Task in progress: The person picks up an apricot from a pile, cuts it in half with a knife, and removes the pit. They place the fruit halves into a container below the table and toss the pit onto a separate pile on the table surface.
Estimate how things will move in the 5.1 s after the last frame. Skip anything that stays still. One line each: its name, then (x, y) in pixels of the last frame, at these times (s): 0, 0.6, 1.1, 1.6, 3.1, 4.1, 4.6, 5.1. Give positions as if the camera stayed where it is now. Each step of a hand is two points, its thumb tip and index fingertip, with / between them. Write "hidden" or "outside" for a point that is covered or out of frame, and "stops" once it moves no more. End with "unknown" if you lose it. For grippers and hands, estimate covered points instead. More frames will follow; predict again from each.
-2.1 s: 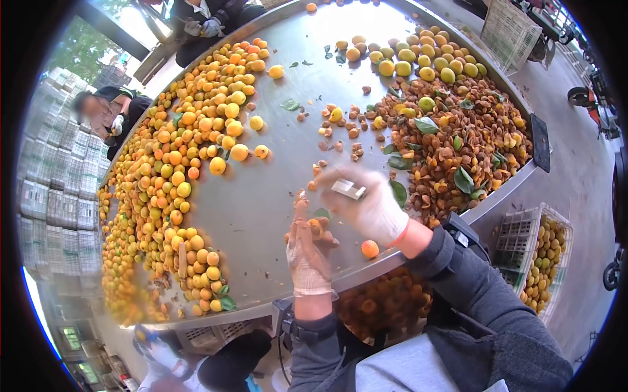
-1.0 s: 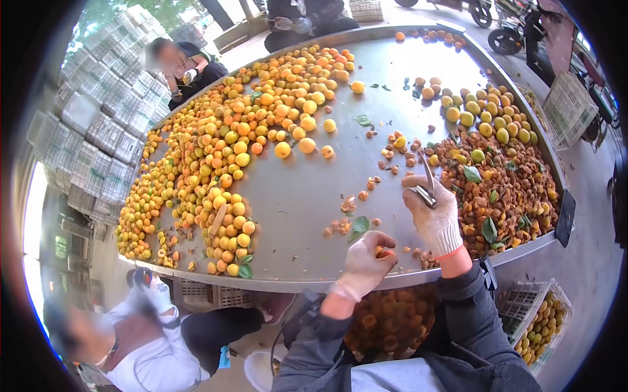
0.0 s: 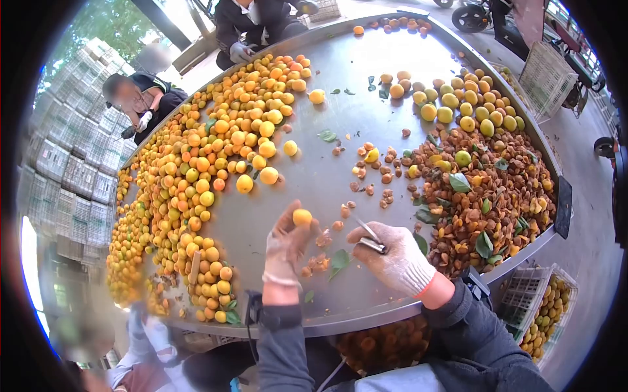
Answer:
curved knife with red handle: (372, 241) (340, 280) (345, 290) (379, 261) (413, 231) (423, 226) (438, 225) (417, 214)
small yellow apricot: (302, 218) (307, 268) (321, 284) (310, 282) (361, 284) (381, 294) (340, 270) hidden
left hand: (305, 226)/(298, 208) (312, 273)/(309, 252) (336, 287)/(317, 264) (319, 284)/(298, 257) (354, 277)/(357, 260) (387, 298)/(375, 283) (333, 258)/(329, 257) (273, 235)/(261, 219)
right hand: (361, 247)/(355, 237) (339, 289)/(328, 279) (338, 294)/(332, 288) (350, 289)/(344, 280) (394, 213)/(388, 205) (396, 229)/(392, 227) (414, 227)/(409, 221) (393, 214)/(388, 212)

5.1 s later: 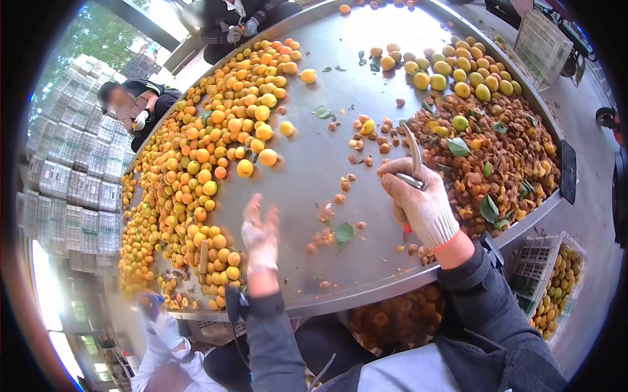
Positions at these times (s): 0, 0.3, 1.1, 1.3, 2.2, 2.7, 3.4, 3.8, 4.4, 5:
curved knife with red handle: (414, 176) (402, 181) (360, 227) (369, 223) (349, 259) (349, 261) (342, 260) (338, 260) (360, 229) (375, 218)
large yellow apricot: (245, 169) (246, 167) (318, 224) (338, 232) (315, 244) (314, 247) (333, 242) (334, 247) (343, 243) (312, 254)
left hand: (275, 214)/(262, 199) (236, 160)/(225, 159) (304, 238)/(312, 210) (323, 247)/(321, 215) (309, 259)/(303, 224) (314, 267)/(296, 225) (339, 255)/(314, 232) (332, 267)/(309, 237) (350, 255)/(328, 232) (290, 249)/(304, 233)
right hand: (389, 178)/(384, 176) (377, 183)/(373, 178) (347, 234)/(341, 227) (356, 232)/(354, 230) (343, 266)/(338, 258) (347, 266)/(338, 259) (352, 250)/(341, 245) (330, 281)/(325, 277) (337, 250)/(339, 232) (352, 221)/(346, 216)

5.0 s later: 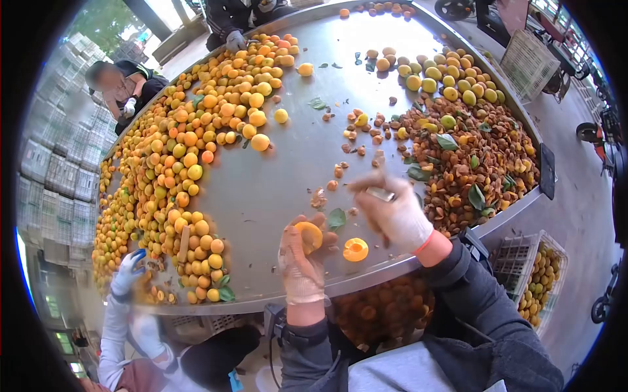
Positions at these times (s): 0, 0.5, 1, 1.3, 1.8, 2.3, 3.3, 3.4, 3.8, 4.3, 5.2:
curved knife with red handle: (381, 191) (422, 196) (393, 182) (374, 201) (382, 203) (404, 188) (381, 187) (369, 197) (350, 221) (346, 228) (368, 197)
large yellow apricot: (307, 236) (360, 232) (356, 243) (323, 220) (342, 237) (362, 255) hidden hidden hidden hidden hidden
large orange apricot: (260, 142) (260, 142) (260, 142) (260, 142) (260, 142) (260, 142) (297, 158) (305, 178) (321, 202) (329, 213) (350, 215)
left hand: (289, 226)/(301, 213) (348, 224)/(352, 215) (355, 235)/(361, 222) (314, 216)/(315, 203) (335, 226)/(343, 216) (366, 260)/(355, 244) (292, 162)/(294, 149) (296, 183)/(304, 167) (312, 206)/(318, 190) (344, 215)/(322, 195) (362, 226)/(336, 200)
right hand: (359, 193)/(352, 189) (384, 187)/(379, 178) (378, 170)/(377, 161) (360, 193)/(353, 180) (367, 209)/(360, 196) (389, 193)/(384, 176) (370, 192)/(363, 184) (361, 203)/(352, 198) (351, 228)/(341, 225) (340, 243)/(333, 246) (357, 223)/(345, 202)

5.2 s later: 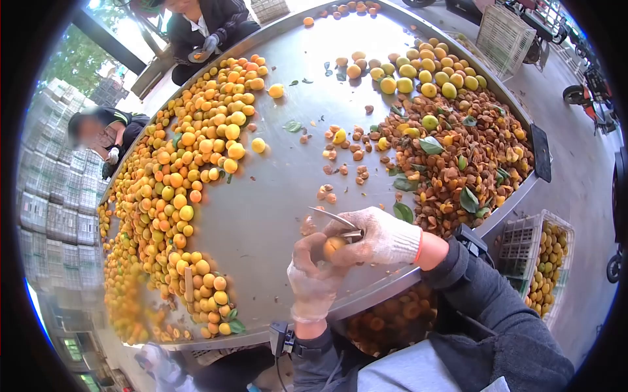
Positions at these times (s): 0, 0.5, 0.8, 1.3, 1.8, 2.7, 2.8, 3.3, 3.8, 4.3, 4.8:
curved knife with red handle: (348, 229) (348, 235) (353, 228) (356, 235) (360, 236) (394, 203) (386, 193) (368, 196) (322, 250) (353, 229) (334, 261)
large orange apricot: (335, 248) (328, 254) (334, 244) (336, 252) (304, 247) (352, 252) (347, 252) (340, 262) (329, 260) (318, 257) (332, 251)
left hand: (350, 255)/(319, 234) (336, 254)/(312, 237) (330, 249)/(307, 232) (342, 253)/(331, 238) (286, 251)/(297, 232) (331, 245)/(344, 235) (326, 241)/(341, 235) (322, 246)/(341, 238) (302, 242)/(301, 227) (302, 251)/(308, 235) (321, 251)/(325, 241)
right hand: (340, 259)/(327, 236) (338, 255)/(327, 243) (339, 246)/(332, 225) (339, 254)/(329, 237) (343, 255)/(333, 251) (352, 220)/(342, 208) (357, 192)/(350, 181) (351, 188)/(348, 178) (325, 257)/(316, 242) (347, 233)/(352, 222) (356, 264)/(343, 254)

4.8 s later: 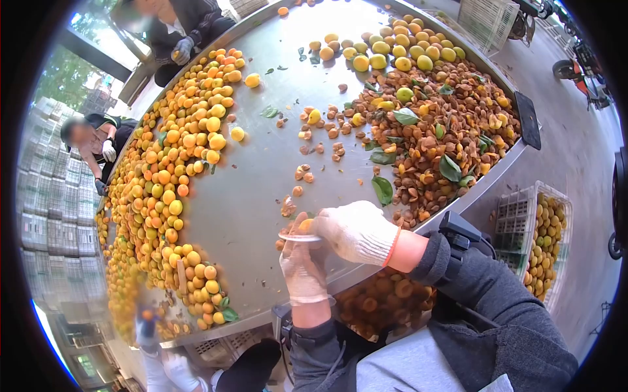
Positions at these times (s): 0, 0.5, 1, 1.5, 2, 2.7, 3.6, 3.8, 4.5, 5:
curved knife with red handle: (310, 238) (376, 167) (384, 166) (361, 184) (316, 232) (299, 240) (297, 256) (293, 257) (298, 226) (363, 174)
large orange apricot: (305, 226) (348, 231) hidden hidden hidden hidden hidden hidden hidden hidden
small orange apricot: (210, 271) (210, 271) (210, 271) (227, 254) (270, 238) (237, 258) (267, 257) (276, 257) (262, 248) (293, 242)
left hand: (298, 229)/(303, 219) (355, 238)/(341, 220) (286, 265)/(262, 252) (228, 255)/(217, 242) (254, 247)/(260, 220) (235, 267)/(232, 240) (281, 257)/(260, 238) (291, 262)/(271, 237) (266, 245)/(262, 223) (286, 242)/(290, 225)
right hand: (332, 239)/(319, 230) (352, 173)/(348, 167) (353, 171)/(349, 168) (335, 192)/(330, 185) (305, 248)/(298, 240) (292, 247)/(283, 243) (296, 266)/(290, 262) (294, 279)/(290, 279) (282, 241)/(275, 236) (322, 178)/(312, 161)

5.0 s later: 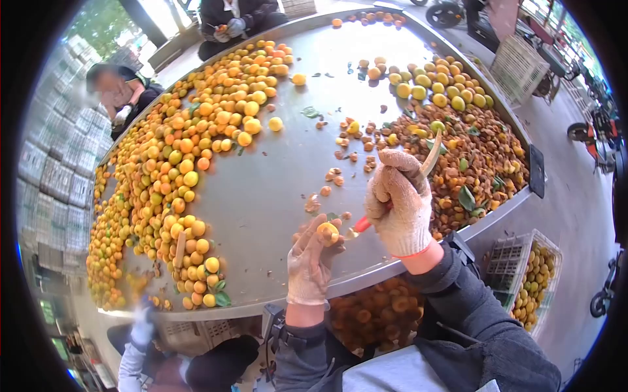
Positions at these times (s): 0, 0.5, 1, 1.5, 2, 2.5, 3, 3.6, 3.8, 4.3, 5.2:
curved knife with red handle: (417, 178) (418, 190) (387, 183) (325, 238) (341, 219) (344, 237) (381, 200) (389, 192) (347, 233) (333, 245) (337, 242)
small orange apricot: (328, 232) (351, 229) (352, 236) (340, 234) (329, 232) hidden hidden hidden hidden hidden hidden
yellow apricot: (212, 280) (212, 280) (212, 280) (212, 280) (212, 280) (212, 280) (212, 280) (257, 242) (289, 229) (302, 232) (321, 233)
left hand: (320, 231)/(324, 217) (344, 229)/(343, 218) (339, 231)/(348, 217) (305, 229)/(307, 218) (320, 229)/(326, 219) (324, 236)/(329, 224) (252, 263)/(244, 251) (253, 249)/(245, 224) (279, 240)/(271, 210) (296, 234)/(283, 208) (334, 240)/(316, 219)
right hand: (381, 174)/(377, 157) (381, 187)/(376, 173) (374, 167)/(373, 157) (329, 242)/(317, 228) (338, 232)/(335, 219) (341, 241)/(337, 235) (359, 197)/(360, 204) (378, 173)/(364, 179) (338, 239)/(328, 235) (329, 250)/(324, 246) (332, 253)/(327, 249)

